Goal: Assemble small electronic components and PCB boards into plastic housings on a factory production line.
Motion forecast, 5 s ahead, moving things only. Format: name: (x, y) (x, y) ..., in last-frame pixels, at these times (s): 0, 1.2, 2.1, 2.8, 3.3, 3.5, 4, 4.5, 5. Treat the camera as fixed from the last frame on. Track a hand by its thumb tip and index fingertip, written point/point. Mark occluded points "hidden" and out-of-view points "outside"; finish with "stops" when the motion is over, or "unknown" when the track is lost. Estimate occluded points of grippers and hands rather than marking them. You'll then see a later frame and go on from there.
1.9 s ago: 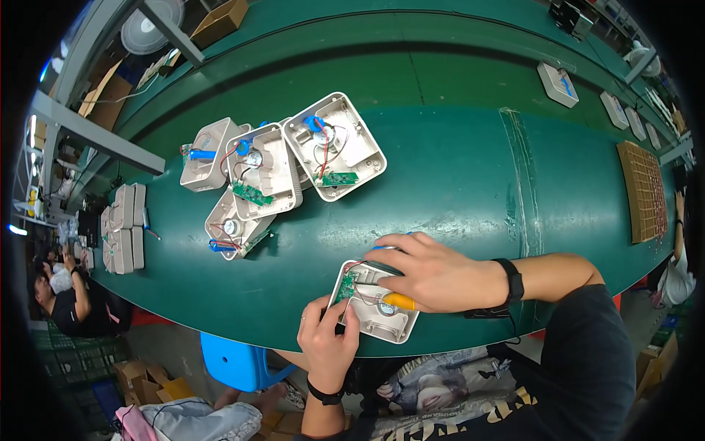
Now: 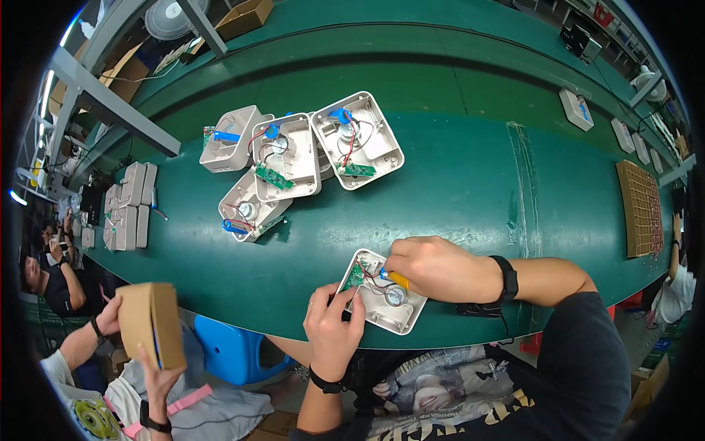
white plastic housing with circuit board and battery: (381, 292) (381, 292) (426, 271) (511, 82) (534, 86) stops
white plastic housing with circuit board and battery: (286, 157) (286, 157) (286, 157) (284, 155) (261, 220) (336, 291) (385, 295) (389, 289) (390, 295)
right hand: (404, 280)/(388, 265) (390, 278)/(374, 254) (459, 255)/(447, 247) (524, 92)/(523, 97) (518, 106)/(512, 96) (437, 244)/(422, 218) (408, 276)/(394, 257) (415, 241)/(397, 224) (405, 272)/(392, 265)

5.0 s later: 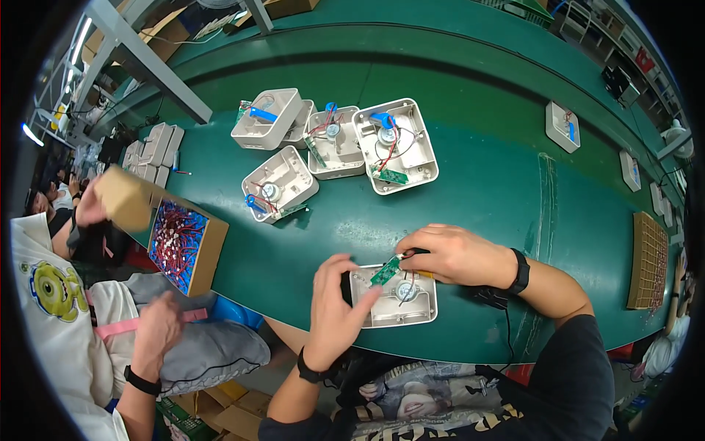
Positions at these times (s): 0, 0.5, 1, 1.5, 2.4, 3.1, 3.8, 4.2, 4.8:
white plastic housing with circuit board and battery: (394, 295) (398, 306) (397, 306) (407, 303) (389, 286) (400, 274) (386, 263) (384, 264) (387, 255)
left hand: (372, 292)/(358, 267) (375, 306)/(366, 269) (378, 300)/(372, 275) (380, 301)/(380, 293) (360, 299)/(358, 293) (362, 301)/(359, 295) unknown
right hand: (412, 276)/(402, 267) (416, 271)/(410, 259) (413, 286)/(405, 276) (419, 288)/(415, 281) (414, 313)/(396, 295) (429, 267)/(412, 244) (416, 283)/(398, 259) (411, 290)/(394, 269) (424, 305)/(408, 279)

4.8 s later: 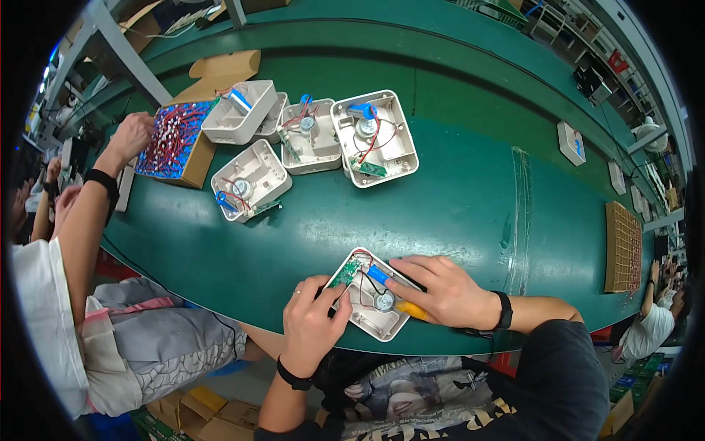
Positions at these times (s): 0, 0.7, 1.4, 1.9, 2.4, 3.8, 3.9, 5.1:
white plastic housing with circuit board and battery: (372, 294) (496, 172) (508, 105) (561, 134) stops
white plastic housing with circuit board and battery: (374, 138) (372, 136) (342, 243) (356, 262) (357, 259) (364, 276) (365, 277) (365, 294)
left hand: (343, 296)/(340, 289) (383, 194)/(380, 183) (343, 290)/(349, 279) (369, 305)/(366, 297) (344, 299)/(329, 286) (305, 268)/(309, 255) (305, 268)/(310, 254) (333, 263)/(323, 230)
right hand: (405, 301)/(389, 276) (509, 180)/(503, 175) (511, 131)/(507, 123) (383, 298)/(360, 286) (374, 303)/(353, 280) (351, 250)/(313, 249) (353, 250)/(316, 251) (366, 263)/(356, 257)

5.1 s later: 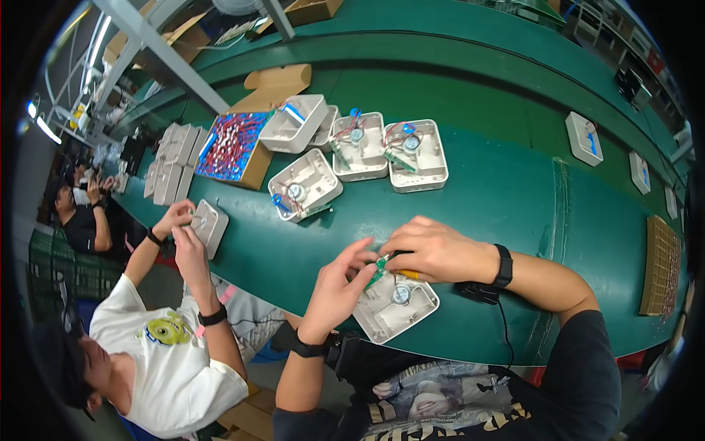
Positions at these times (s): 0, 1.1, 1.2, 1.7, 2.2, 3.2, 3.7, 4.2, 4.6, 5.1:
white plastic housing with circuit board and battery: (394, 304) (402, 300) (403, 299) (406, 302) (405, 301) (387, 288) (387, 288) (382, 290) (385, 290) (388, 290)
left hand: (369, 274)/(362, 242) (392, 293)/(380, 269) (392, 293)/(381, 272) (393, 295)/(389, 287) (402, 291)/(398, 284) (370, 292)/(367, 288) (373, 291)/(370, 289) unknown
right hand: (400, 276)/(390, 269) (419, 280)/(410, 273) (421, 284)/(411, 276) (420, 282)/(415, 276) (428, 274)/(422, 268) (414, 273)/(399, 262) (404, 276)/(390, 267) (405, 289)/(391, 281) (407, 275)/(394, 271) (418, 247)/(405, 236)

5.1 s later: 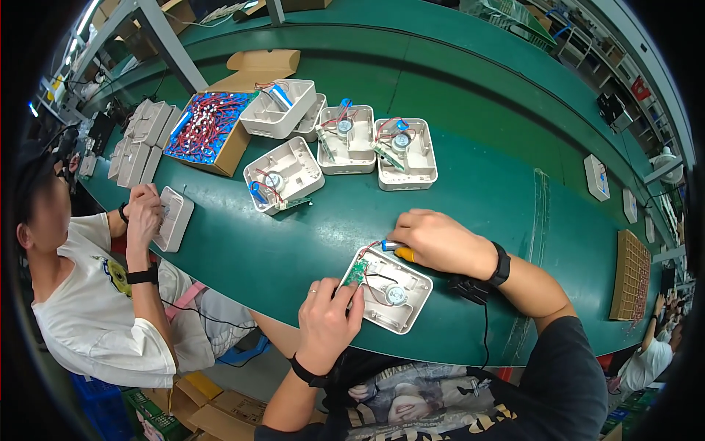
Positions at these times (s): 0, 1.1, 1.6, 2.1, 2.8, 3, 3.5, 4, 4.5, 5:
white plastic housing with circuit board and battery: (387, 290) (376, 294) (379, 295) (374, 297) (516, 172) (530, 131) (569, 149) stops
white plastic housing with circuit board and battery: (404, 153) (404, 153) (404, 153) (404, 153) (404, 153) (400, 153) (380, 235) (359, 274) (366, 274) (379, 287)
left hand: (358, 291)/(353, 288) (358, 292)/(355, 289) (358, 290)/(355, 288) (357, 291)/(353, 288) (399, 233)/(391, 194) (405, 219)/(393, 179) (358, 265)/(343, 253) (332, 256)/(326, 254) (348, 260)/(346, 252) (352, 285)/(342, 255)
right hand: (403, 249)/(390, 236) (393, 282)/(384, 270) (393, 279)/(384, 271) (408, 271)/(395, 256) (530, 176)/(528, 177) (541, 144)/(539, 145) (439, 216)/(431, 196) (401, 236)/(393, 224) (388, 256)/(377, 245) (397, 251)/(393, 237)

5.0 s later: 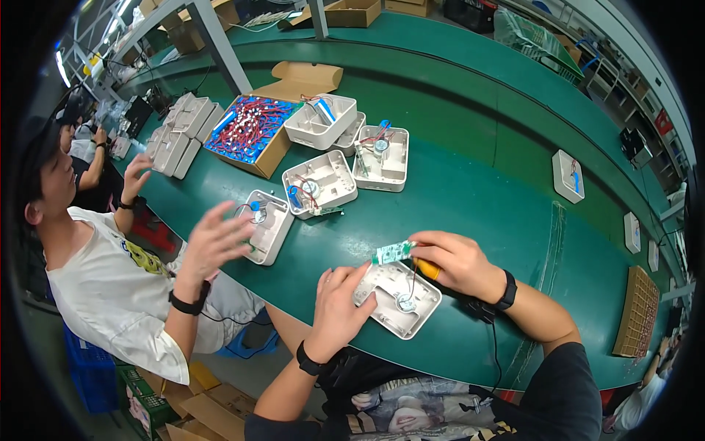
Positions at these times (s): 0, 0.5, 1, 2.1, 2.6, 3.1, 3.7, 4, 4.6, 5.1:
white plastic housing with circuit board and battery: (398, 298) (405, 310) (407, 311) (411, 301) (409, 300) (411, 300) (408, 302) (408, 301) (503, 183) (536, 160)
white plastic housing with circuit board and battery: (319, 184) (319, 184) (319, 184) (319, 184) (319, 184) (319, 184) (319, 184) (319, 184) (318, 184) (358, 247)
left hand: (371, 295)/(365, 266) (385, 299)/(379, 279) (383, 300)/(378, 296) (381, 300)/(375, 300) (380, 299)/(374, 300) (381, 300)/(375, 301) (382, 300)/(375, 301) (382, 300)/(375, 301) (321, 233)/(307, 210) (343, 289)/(340, 271)
right hand: (418, 266)/(416, 253) (418, 292)/(412, 279) (415, 291)/(412, 284) (429, 270)/(419, 251) (427, 279)/(416, 269) (437, 289)/(425, 283) (419, 292)/(404, 280) (431, 288)/(416, 269) (528, 194)/(525, 194) (554, 172)/(554, 167)

